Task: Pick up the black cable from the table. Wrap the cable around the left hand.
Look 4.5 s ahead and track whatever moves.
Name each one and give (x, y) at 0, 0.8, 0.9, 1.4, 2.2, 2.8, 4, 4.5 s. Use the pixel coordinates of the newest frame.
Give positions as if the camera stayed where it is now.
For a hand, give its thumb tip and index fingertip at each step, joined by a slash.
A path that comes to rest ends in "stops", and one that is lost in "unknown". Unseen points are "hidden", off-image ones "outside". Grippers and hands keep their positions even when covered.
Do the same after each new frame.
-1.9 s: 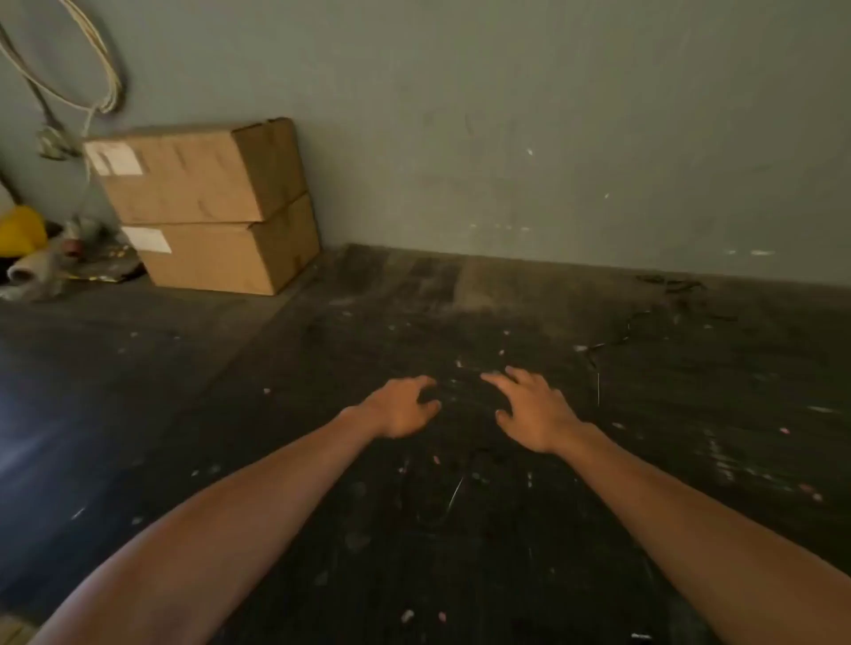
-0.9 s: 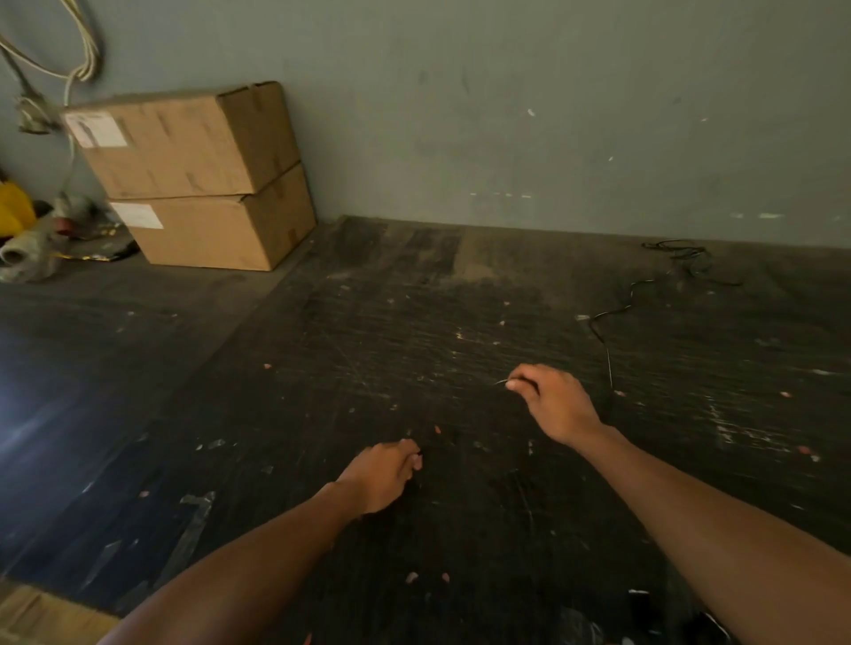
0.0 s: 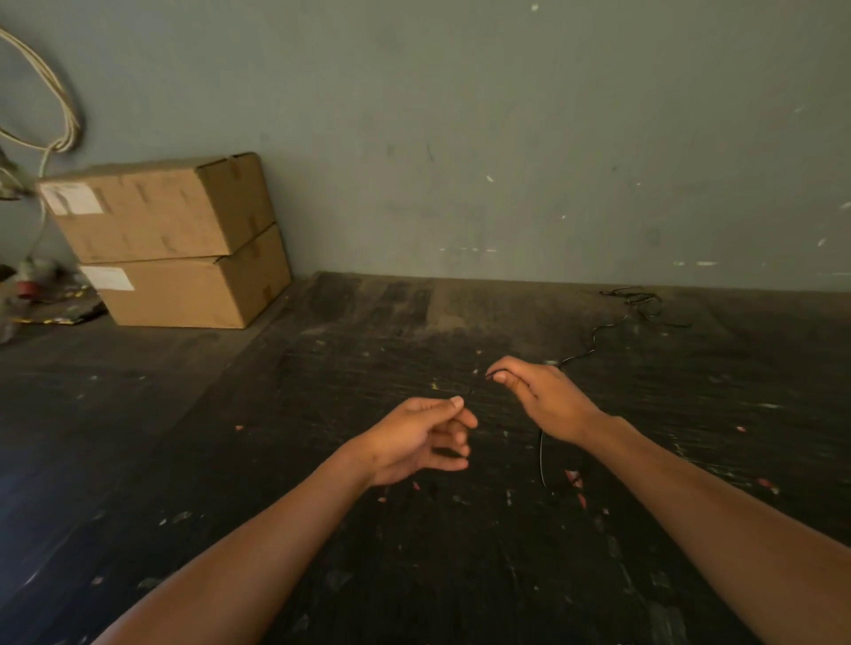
black cable: (543, 426) (459, 398) (452, 410) (471, 368) (481, 380) (481, 390) (444, 366) (462, 368)
left hand: (466, 402)/(480, 423) (448, 292)/(470, 274) (441, 295)/(463, 279) (477, 359)/(500, 349) (489, 368)/(523, 356) (493, 369)/(523, 357) (454, 334)/(485, 327) (478, 342)/(516, 333)
right hand: (496, 375)/(485, 376) (458, 435)/(442, 428) (450, 444)/(433, 440) (475, 346)/(478, 345) (483, 331)/(488, 328) (482, 337)/(487, 337) (469, 337)/(484, 349) (489, 311)/(487, 319)

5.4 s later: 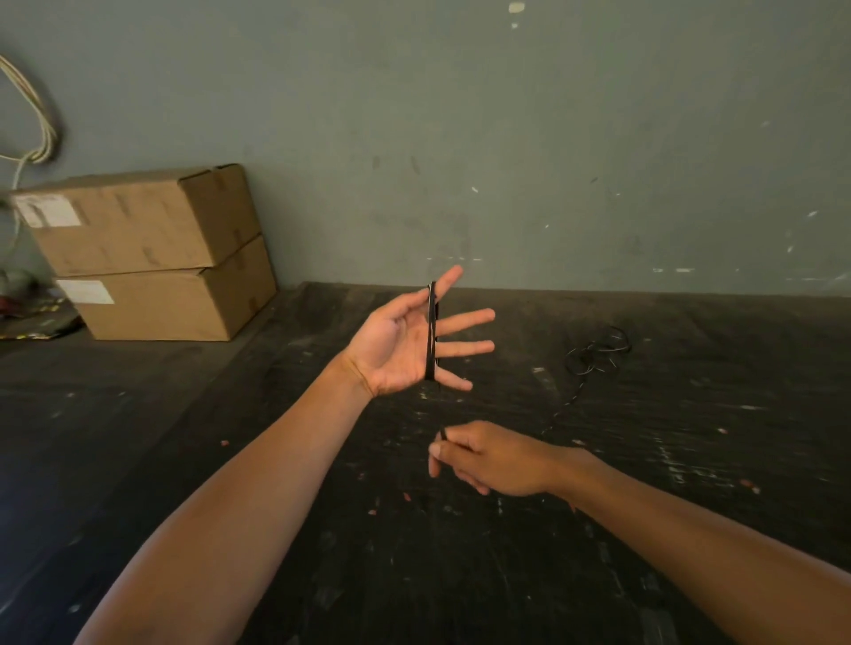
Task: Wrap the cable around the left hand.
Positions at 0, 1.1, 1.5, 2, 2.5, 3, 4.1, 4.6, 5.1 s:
black cable: (432, 340) (459, 372) (460, 351) (438, 350) (447, 379) (460, 386) (450, 356) (455, 376) (461, 379)
left hand: (438, 293)/(469, 273) (475, 341)/(513, 328) (472, 312)/(511, 295) (439, 305)/(470, 287) (457, 344)/(484, 342) (470, 356)/(504, 347) (462, 315)/(497, 300) (470, 338)/(512, 344) (477, 348)/(513, 340)
right hand: (431, 443)/(431, 471) (496, 318)/(487, 324) (458, 411)/(444, 419) (433, 435)/(431, 446) (457, 374)/(458, 375) (478, 326)/(477, 324) (431, 460)/(420, 465) (459, 374)/(469, 366) (475, 313)/(488, 289)

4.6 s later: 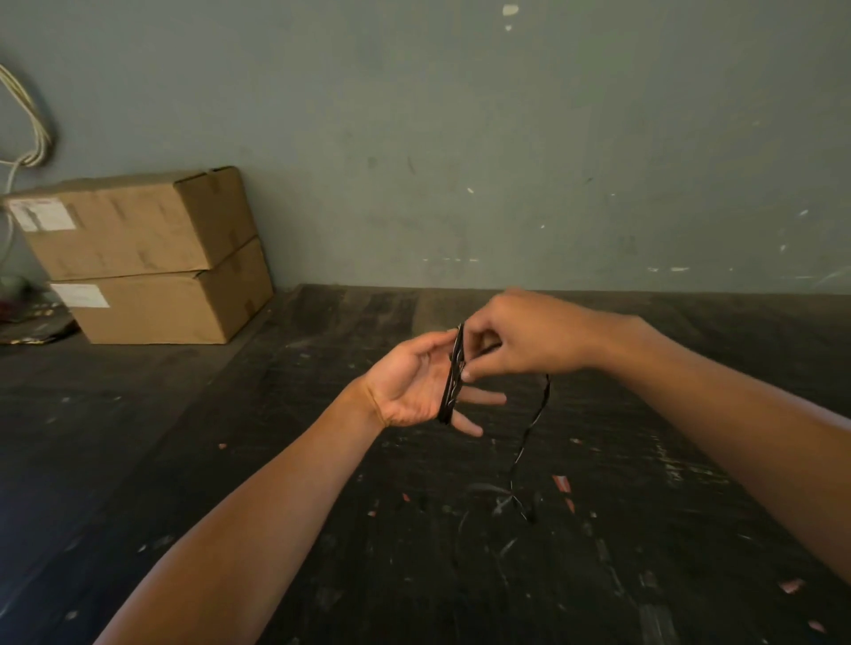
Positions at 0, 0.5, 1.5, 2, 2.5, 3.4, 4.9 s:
black cable: (453, 376) (459, 379) (434, 327) (424, 334) (445, 395) (469, 346) (450, 394)
left hand: (467, 338)/(509, 344) (474, 348)/(511, 339) (440, 286)/(476, 269) (428, 293)/(455, 278) (461, 360)/(496, 355) (485, 311)/(533, 294) (469, 359)/(516, 350)
right hand: (458, 374)/(467, 366) (473, 313)/(485, 290) (420, 419)/(406, 428) (427, 400)/(428, 410) (474, 320)/(483, 306) (454, 430)/(445, 442) (495, 344)/(508, 347)

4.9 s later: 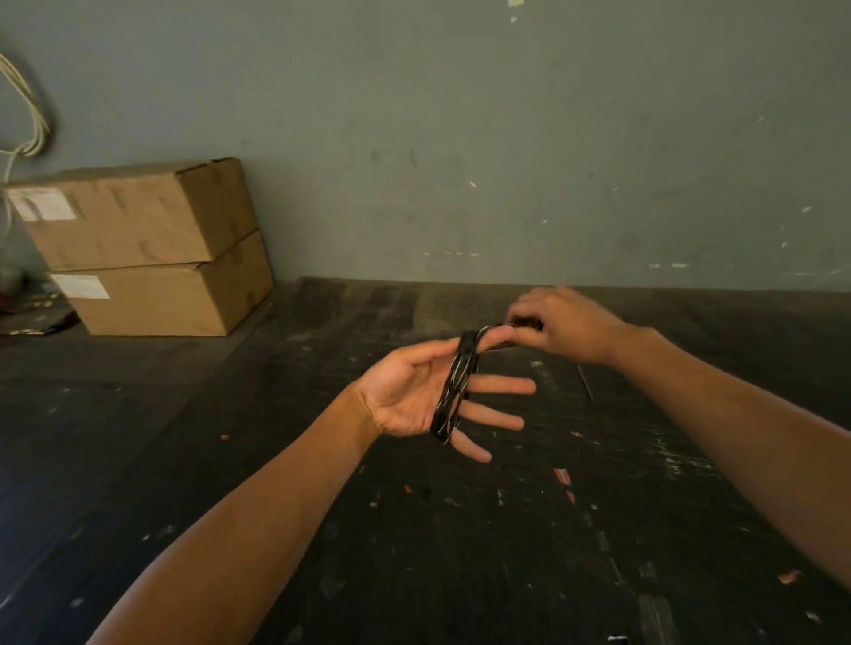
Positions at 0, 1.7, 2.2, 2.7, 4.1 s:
black cable: (455, 386) (443, 338) (465, 364) (462, 329) (461, 381)
left hand: (475, 350)/(522, 342) (454, 297)/(497, 277) unknown
right hand: (500, 336)/(512, 339) (463, 344)/(457, 310) (471, 335)/(461, 332) (469, 381)/(452, 388) (488, 292)/(489, 305)

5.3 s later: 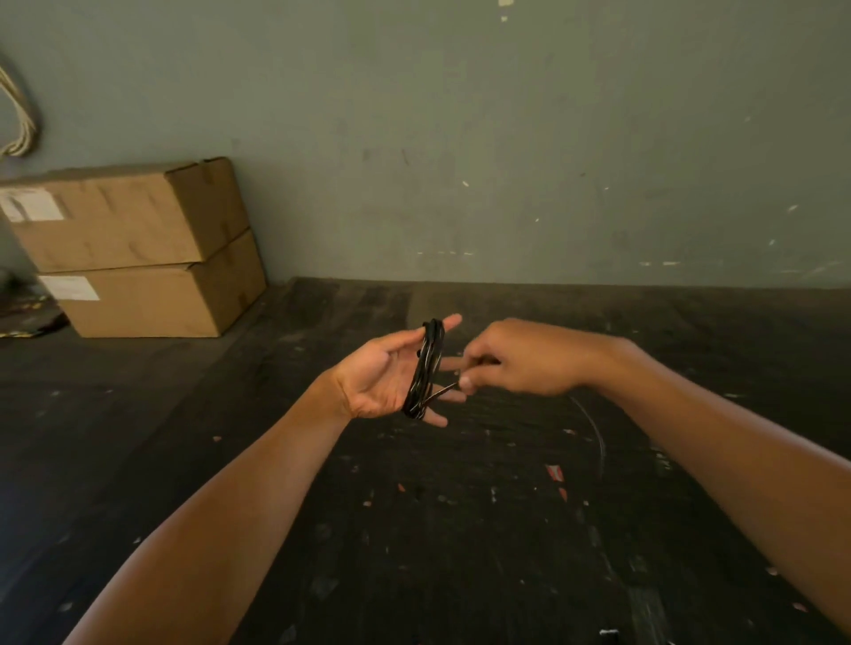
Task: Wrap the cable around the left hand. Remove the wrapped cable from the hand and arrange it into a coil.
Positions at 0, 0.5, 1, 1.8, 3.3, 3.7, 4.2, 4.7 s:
black cable: (425, 370) (441, 391) (435, 361) (421, 321) (488, 432) (495, 461) (521, 535) (526, 565)
left hand: (431, 332)/(463, 327) (455, 356)/(492, 352) (436, 312)/(488, 320) (397, 288)/(400, 308) (472, 399)/(485, 416) (479, 425)/(501, 452) (520, 486)/(519, 520) (526, 512)/(527, 548)
right hand: (457, 379)/(465, 390) (479, 305)/(474, 306) (480, 326)/(472, 319) (456, 332)/(442, 333) (505, 409)/(507, 366) (511, 430)/(508, 427) (579, 515)/(577, 515) (610, 639)/(597, 622)

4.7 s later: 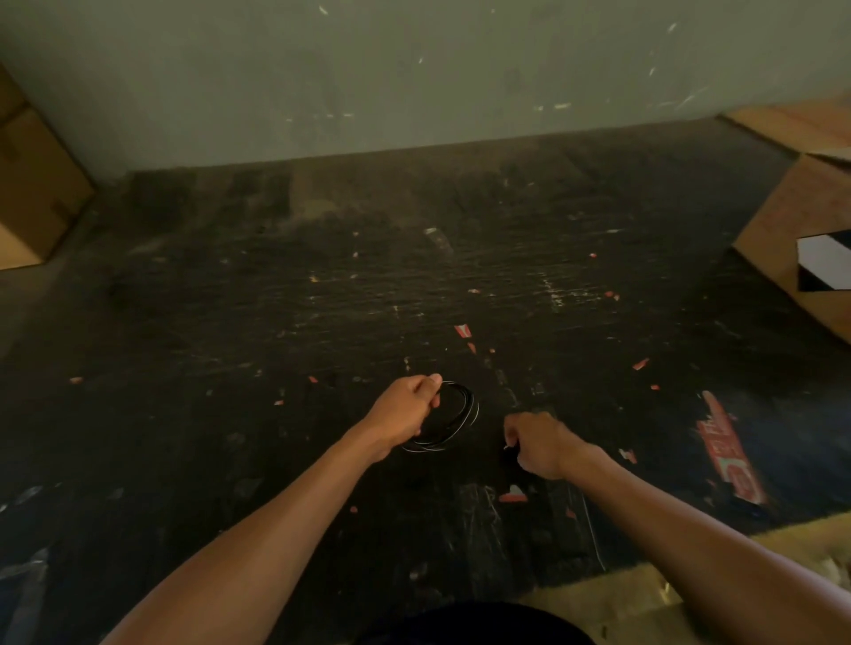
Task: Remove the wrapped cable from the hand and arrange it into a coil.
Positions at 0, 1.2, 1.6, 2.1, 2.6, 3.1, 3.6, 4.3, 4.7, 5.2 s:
black cable: (440, 416) (435, 393) (419, 383) (416, 369) (426, 362) (423, 369) (412, 387) (404, 419) (422, 404) (430, 358)
black binder clip: (512, 450) (446, 358) (417, 346) (409, 336) (418, 339) (406, 334) (407, 350) (409, 379) (432, 372) (466, 345)
left hand: (435, 371)/(440, 402) (434, 353)/(442, 378) (402, 340)/(418, 365) (399, 330)/(412, 351) (406, 333)/(419, 357) (408, 341)/(417, 353) (403, 355)/(408, 361) (411, 380)/(416, 389) (420, 380)/(419, 376) (416, 369)/(410, 359)
right hand: (516, 453)/(506, 443) (448, 350)/(445, 345) (443, 343)/(434, 338) (423, 361)/(422, 354) (417, 368)/(416, 374) (426, 363)/(415, 356) (425, 366)/(427, 356) (422, 386)/(414, 378) (442, 369)/(433, 361) (472, 352)/(468, 342)

